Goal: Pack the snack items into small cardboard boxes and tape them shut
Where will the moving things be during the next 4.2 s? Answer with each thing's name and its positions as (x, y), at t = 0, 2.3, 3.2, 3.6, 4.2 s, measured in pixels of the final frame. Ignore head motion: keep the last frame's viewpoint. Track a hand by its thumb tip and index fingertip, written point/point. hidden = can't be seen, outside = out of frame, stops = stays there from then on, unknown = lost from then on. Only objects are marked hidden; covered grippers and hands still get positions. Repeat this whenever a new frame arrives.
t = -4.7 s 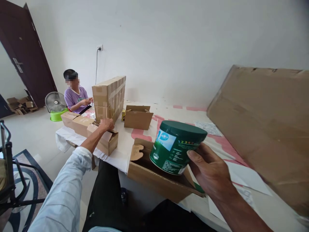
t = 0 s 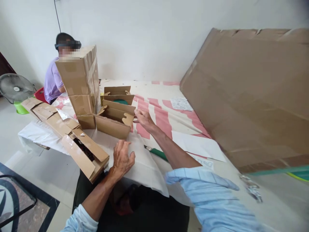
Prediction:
small empty cardboard box: (115, 120) (117, 101) (115, 105) stops
small taped cardboard box: (86, 155) (86, 155) (86, 155) (86, 155) (109, 156)
left hand: (130, 153)/(132, 145) (131, 114)/(124, 111) (85, 152)/(80, 142) (69, 149)/(63, 143) (90, 160)/(87, 152)
right hand: (132, 110)/(132, 115) (157, 151)/(153, 148) (195, 189)/(191, 181) (187, 181)/(185, 174) (162, 162)/(161, 155)

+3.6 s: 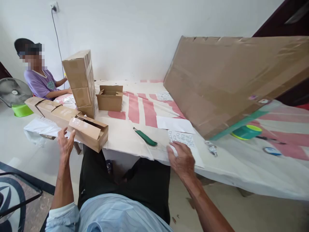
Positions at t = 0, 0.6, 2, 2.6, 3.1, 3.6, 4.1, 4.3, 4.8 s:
small taped cardboard box: (88, 132) (107, 132) (118, 134) (121, 136) (121, 141) stops
small white label with tape: hidden hidden hidden (117, 125) (120, 133) (121, 135) stops
left hand: (74, 131)/(69, 128) (92, 139)/(89, 135) (106, 144)/(99, 121) (109, 150)/(101, 125) (109, 154)/(103, 128) (109, 155)/(103, 129) (110, 156)/(104, 129) (111, 156)/(104, 130) (108, 155)/(103, 129)
right hand: (167, 148)/(166, 144) (150, 140)/(149, 136) (133, 161)/(129, 151) (136, 141)/(132, 137) (121, 132)/(121, 131) (122, 135)/(123, 136) (122, 135)/(128, 141) stops

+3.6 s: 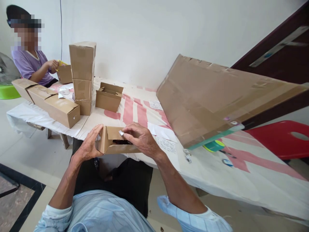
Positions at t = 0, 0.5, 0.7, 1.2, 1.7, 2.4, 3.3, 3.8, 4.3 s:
small taped cardboard box: (119, 140) (119, 142) (120, 142) (119, 140) (117, 137) (111, 129) (110, 127) (118, 128) (118, 128)
small white label with tape: (121, 133) (122, 135) (122, 135) (123, 134) (145, 128) (185, 153) (188, 146) (153, 158) (146, 159)
left hand: (104, 152)/(103, 125) (105, 153)/(104, 125) (105, 153)/(104, 126) (103, 151)/(102, 125) (101, 148)/(97, 123) (107, 140)/(100, 116) (107, 135)/(98, 115) (154, 161)/(147, 156) (149, 163)/(142, 163)
right hand: (122, 133)/(123, 134) (122, 134)/(126, 140) (123, 133)/(127, 140) (125, 132)/(128, 138) (147, 127)/(147, 131) (184, 151)/(186, 155) (187, 148)/(189, 150) (162, 159)/(163, 162) (149, 161)/(150, 165)

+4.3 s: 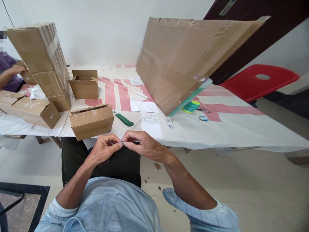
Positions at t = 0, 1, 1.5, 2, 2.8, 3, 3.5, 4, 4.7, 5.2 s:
small white label with tape: (122, 142) (124, 141) (147, 124) (144, 119) (142, 120) (143, 119) (141, 120) (140, 120) (140, 121) hidden
left hand: (125, 145)/(121, 147) (128, 143)/(126, 145) (110, 139)/(109, 136) unknown
right hand: (124, 143)/(126, 146) (125, 141)/(127, 144) (145, 124)/(146, 126) (144, 121)/(145, 122) (143, 121)/(143, 123) (142, 119)/(144, 121) (137, 119)/(142, 123) (141, 122)/(140, 123) (141, 121)/(140, 122) (144, 121)/(140, 122)

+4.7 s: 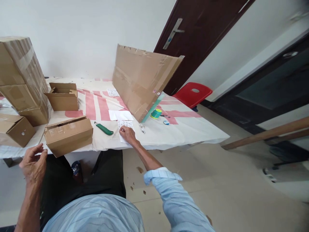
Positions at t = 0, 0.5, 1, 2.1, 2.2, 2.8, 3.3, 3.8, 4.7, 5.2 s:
small taped cardboard box: (69, 136) (69, 136) (71, 142) (73, 147) (74, 145) (76, 142) (79, 138) (82, 139) (84, 139) (68, 146)
left hand: (46, 149)/(42, 145) (61, 148)/(46, 128) (62, 157)/(49, 132) (66, 161)/(47, 135) (69, 162)/(48, 135) (76, 162)/(58, 133) (88, 155)/(65, 130) (92, 155)/(70, 130) (92, 158)/(85, 140) (63, 162)/(53, 138)
right hand: (121, 131)/(120, 132) (123, 131)/(120, 132) (117, 130)/(116, 130) (92, 154)/(86, 148) (96, 149)/(89, 143) (102, 147)/(98, 139) (77, 141)/(78, 143) (82, 138)/(84, 141) (83, 135)/(82, 141) (89, 146)/(85, 143)

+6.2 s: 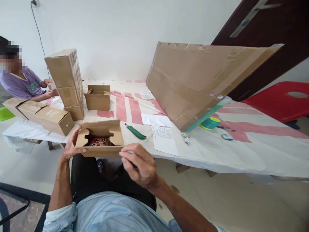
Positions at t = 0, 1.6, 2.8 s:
small taped cardboard box: (100, 139) (110, 144) (105, 136)
red snack packet: (100, 142) hidden (105, 101)
left hand: (85, 150)/(81, 128) (99, 159)/(93, 130) (92, 108)/(88, 97)

